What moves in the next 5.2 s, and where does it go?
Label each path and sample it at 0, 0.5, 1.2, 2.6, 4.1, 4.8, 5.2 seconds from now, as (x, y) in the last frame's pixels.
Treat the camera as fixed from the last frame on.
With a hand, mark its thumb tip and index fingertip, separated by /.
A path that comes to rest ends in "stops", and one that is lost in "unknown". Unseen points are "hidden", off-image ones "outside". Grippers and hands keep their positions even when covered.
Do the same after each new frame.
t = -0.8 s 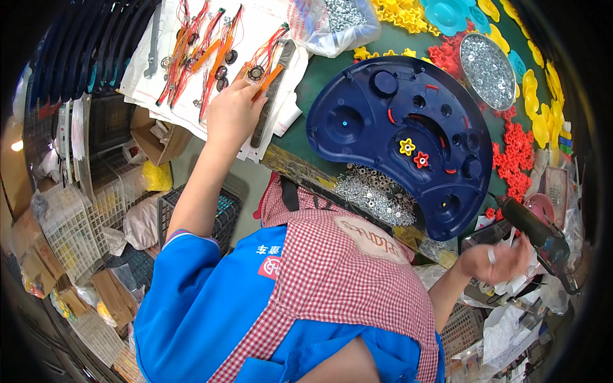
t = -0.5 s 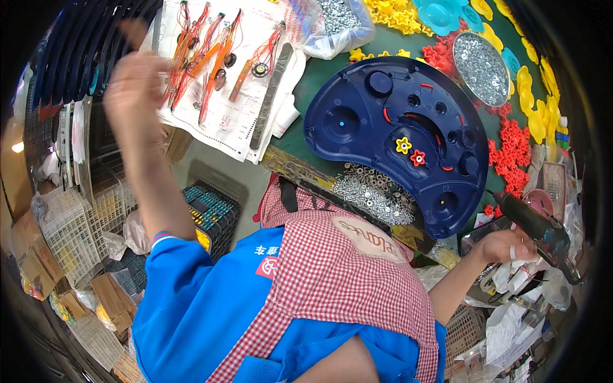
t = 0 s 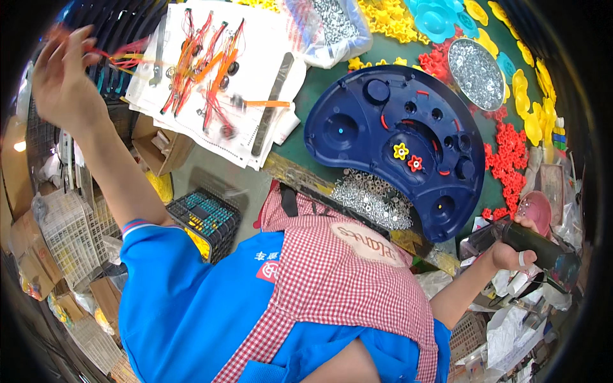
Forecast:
red and yellow wire harness with orange circuit board: (113, 57) (197, 43) (376, 75) (379, 85) (372, 122) (367, 133) (367, 133)
red wire harness with orange circuit board and speaker: (241, 103) (252, 101) (265, 99) stops
dark green electric screwdriver: (536, 249) (529, 267) (468, 238) (497, 241) (501, 208) (480, 250) (488, 247)
right hand: (533, 257)/(531, 221) (524, 286)/(537, 237) (434, 233)/(459, 177) (497, 279)/(527, 200) (485, 221)/(516, 155) (470, 300)/(510, 208) (477, 302)/(521, 207)

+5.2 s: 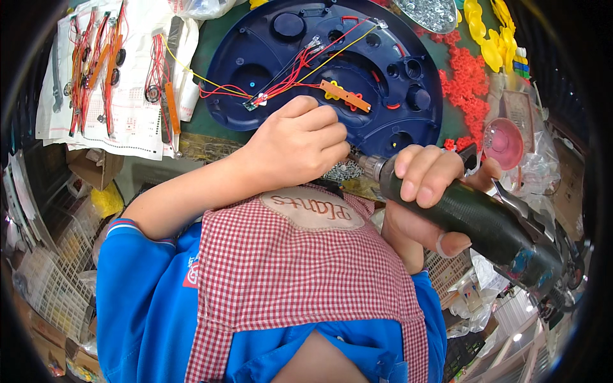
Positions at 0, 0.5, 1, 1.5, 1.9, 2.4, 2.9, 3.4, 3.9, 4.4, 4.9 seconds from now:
red and yellow wire harness with orange circuit board: (285, 83) (330, 58) (286, 80) (286, 80) (286, 80) (304, 70) (297, 75) (291, 81) (294, 85) (297, 80) (300, 91)
dark green electric screwdriver: (473, 218) (464, 153) (416, 200) (458, 203) (470, 205) (442, 129) (462, 126) (472, 158) (471, 164) (470, 161) (468, 148)
left hand: (329, 156)/(341, 144) (320, 95)/(320, 85) (308, 119)/(322, 92) (314, 163)/(318, 150) (325, 162)/(326, 144) (321, 140)/(323, 99) (281, 111)/(277, 92) (251, 102)/(247, 91) (254, 99)/(253, 95) (268, 89)/(266, 87) (271, 109)/(268, 105)
right hand: (463, 273)/(506, 154) (429, 174)/(464, 71) (385, 234)/(408, 116) (463, 244)/(493, 133) (478, 268)/(520, 134) (428, 194)/(451, 46) (481, 183)/(491, 55) (467, 187)/(491, 91) (459, 168)/(487, 104) (452, 167)/(483, 99) (378, 194)/(394, 177)

